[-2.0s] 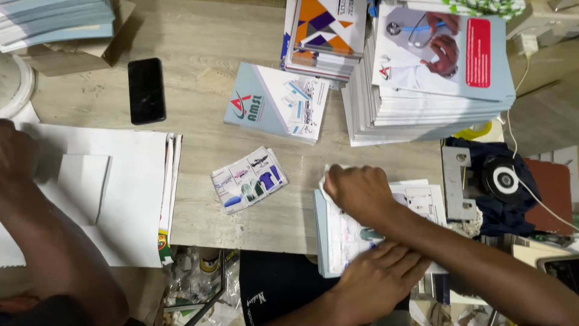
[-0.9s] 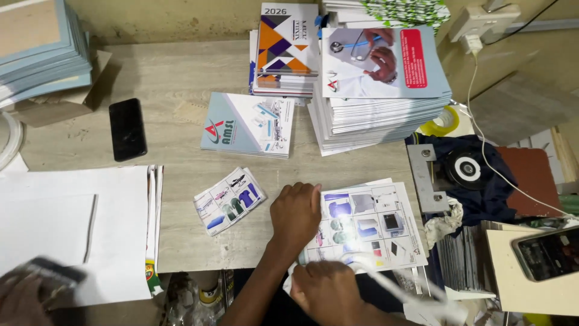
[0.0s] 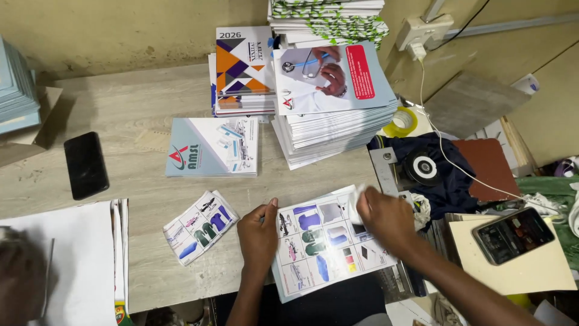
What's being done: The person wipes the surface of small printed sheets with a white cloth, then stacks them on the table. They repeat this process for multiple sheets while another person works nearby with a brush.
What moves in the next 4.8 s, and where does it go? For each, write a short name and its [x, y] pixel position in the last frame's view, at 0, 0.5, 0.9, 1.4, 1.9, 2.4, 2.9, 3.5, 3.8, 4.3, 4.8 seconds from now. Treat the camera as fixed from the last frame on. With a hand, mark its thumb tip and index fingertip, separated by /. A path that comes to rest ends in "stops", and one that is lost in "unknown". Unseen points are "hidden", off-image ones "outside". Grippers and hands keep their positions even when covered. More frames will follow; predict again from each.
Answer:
white cloth: [356, 204] [435, 255] [395, 240] stops
card with printed product grid: [331, 242] [332, 244] [333, 242] [299, 257] [212, 142] [212, 151] stops
thin printed product sheet: [200, 227] [200, 227] [200, 227] [200, 227] [200, 227] [212, 220] [242, 277] [308, 284] [328, 248] [328, 246] [329, 267]
blue-edged cover board: hidden hidden hidden [322, 273] [322, 273] [322, 273] [322, 273] [322, 273] [322, 273] [322, 273] [337, 255]
left hand: [275, 201]/[269, 230] [276, 201]/[271, 227] [270, 215]/[271, 215] [239, 232]/[217, 200] [158, 120]/[154, 107] [203, 200]/[205, 185] [210, 260]/[210, 260] [252, 279]/[253, 281] [264, 235]/[263, 243] [274, 237]/[249, 218] [271, 242]/[261, 230]
right hand: [366, 197]/[363, 205] [438, 242]/[433, 256] [393, 212]/[386, 204] [356, 262]/[364, 230] [344, 224]/[336, 220] [342, 228]/[334, 223] [305, 261]/[295, 243] [367, 289]/[365, 284] [358, 196]/[369, 203] [352, 202]/[356, 196] [364, 209]/[364, 195]

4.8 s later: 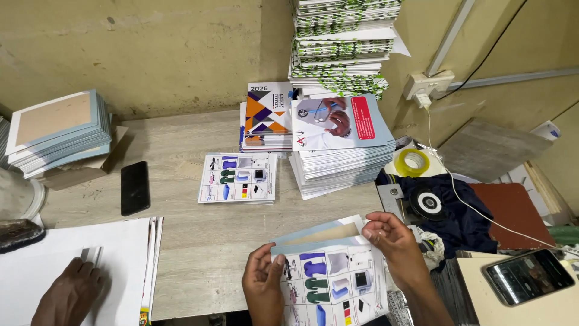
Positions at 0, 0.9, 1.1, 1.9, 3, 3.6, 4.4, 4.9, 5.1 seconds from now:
thin printed product sheet: [333, 285] [334, 287] [337, 293] [338, 299] [336, 294] [339, 295] [341, 296] [338, 282] [342, 279]
blue-edged cover board: [321, 238] [326, 251] [320, 258] [321, 264] [332, 256] hidden hidden hidden hidden
left hand: [282, 257]/[274, 247] [276, 265]/[271, 251] [280, 269]/[280, 258] [285, 268]/[289, 267] [272, 258]/[276, 259] [295, 273]/[297, 273] [293, 269]/[296, 270] [274, 255]/[290, 254] [307, 248]/[297, 227]
right hand: [365, 232]/[367, 221] [377, 241]/[369, 242] [384, 242]/[374, 246] [387, 249]/[382, 250] [377, 252]/[367, 247] [381, 250]/[380, 255] [382, 251]/[378, 241] [381, 239]/[377, 246] [379, 236]/[378, 245]

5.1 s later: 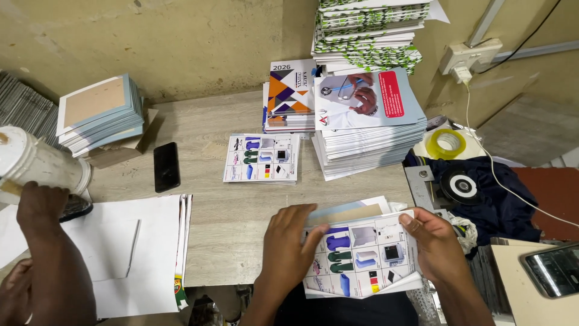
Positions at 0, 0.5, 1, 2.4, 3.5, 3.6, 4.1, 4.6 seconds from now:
thin printed product sheet: [360, 256] [361, 262] [362, 263] [349, 225] [344, 226] [344, 227] [349, 234] [343, 239]
blue-edged cover board: hidden hidden hidden [349, 225] [344, 226] [344, 227] [349, 234] [343, 239]
left hand: [326, 226]/[317, 205] [350, 222]/[334, 237] [345, 226]/[335, 237] [368, 237]/[362, 200] [315, 187]/[303, 203] [311, 186]/[306, 205] [399, 280]/[365, 220] [384, 298]/[379, 237]
right hand: [403, 218]/[402, 226] [394, 219]/[386, 219] [395, 220]/[395, 210] [369, 297]/[381, 253] [369, 294]/[382, 254] [369, 295]/[382, 256] [403, 233]/[399, 217] [341, 197]/[350, 200]

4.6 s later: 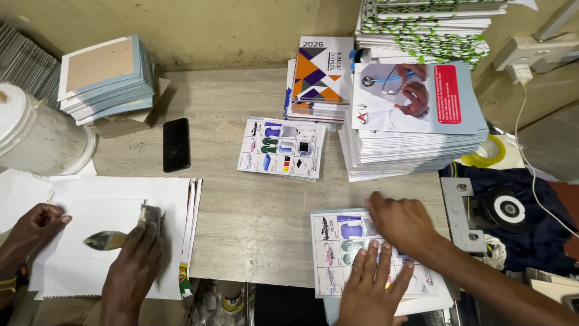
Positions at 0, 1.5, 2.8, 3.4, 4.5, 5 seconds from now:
white cloth: hidden [441, 280] [391, 208] [426, 238] [389, 245] [407, 248]
thin printed product sheet: [366, 254] [374, 256] [381, 270] [376, 268] stops
blue-edged cover board: [366, 254] [374, 256] [381, 270] [376, 268] stops
left hand: [402, 320]/[412, 261] [327, 215]/[326, 216] [320, 226]/[322, 245] [320, 226]/[323, 245] [319, 226]/[329, 232] [316, 239]/[311, 220]
right hand: [369, 206]/[378, 210] [443, 282]/[446, 297] [408, 205]/[413, 217] [423, 239]/[423, 250] [364, 265]/[367, 274] [415, 244]/[421, 258]

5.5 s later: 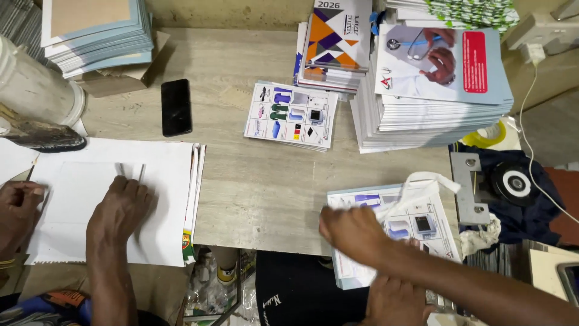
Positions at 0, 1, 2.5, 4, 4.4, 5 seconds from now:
white cloth: [412, 192] [437, 194] hidden [436, 204] stops
blue-edged cover board: [394, 234] [400, 230] [413, 234] [293, 115] [290, 117] [287, 120]
small stack of AMSL cards: [290, 121] [290, 121] [290, 121] [291, 123] [287, 103] [285, 107]
left hand: [438, 308]/[424, 253] [344, 182]/[345, 203] [362, 234]/[330, 203] [268, 111]/[265, 122] [254, 126]/[251, 113] [251, 134]/[242, 114]
right hand: [341, 219]/[333, 235] [447, 213]/[444, 227] [455, 218]/[451, 204] [317, 124]/[328, 117] [337, 82]/[342, 78] [341, 92]/[335, 90]

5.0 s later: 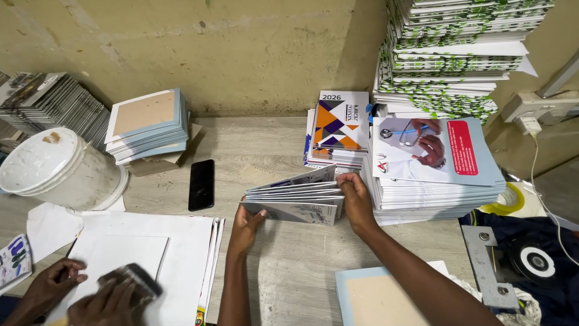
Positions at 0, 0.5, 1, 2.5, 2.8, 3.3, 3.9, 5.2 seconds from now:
white cloth: [455, 283] [455, 283] [455, 283] [455, 283] [455, 283] [455, 283] [458, 316] [437, 282]
blue-edged cover board: [291, 213] [294, 218] [296, 221] [295, 240] outside outside stops
small stack of AMSL cards: [294, 192] [295, 202] [295, 201] [304, 198] [345, 239] outside outside outside
left hand: [264, 215]/[257, 197] [264, 218]/[257, 200] [261, 187]/[245, 186] [251, 218]/[235, 213] [229, 231]/[221, 212] [342, 267]/[332, 276] outside/[406, 321] outside/[397, 325]
right hand: [342, 181]/[337, 179] [330, 188]/[334, 185] [328, 194]/[331, 194] [326, 192]/[323, 182] [378, 214]/[374, 206] [465, 280]/[466, 262] outside/[470, 324] [443, 301]/[435, 303]

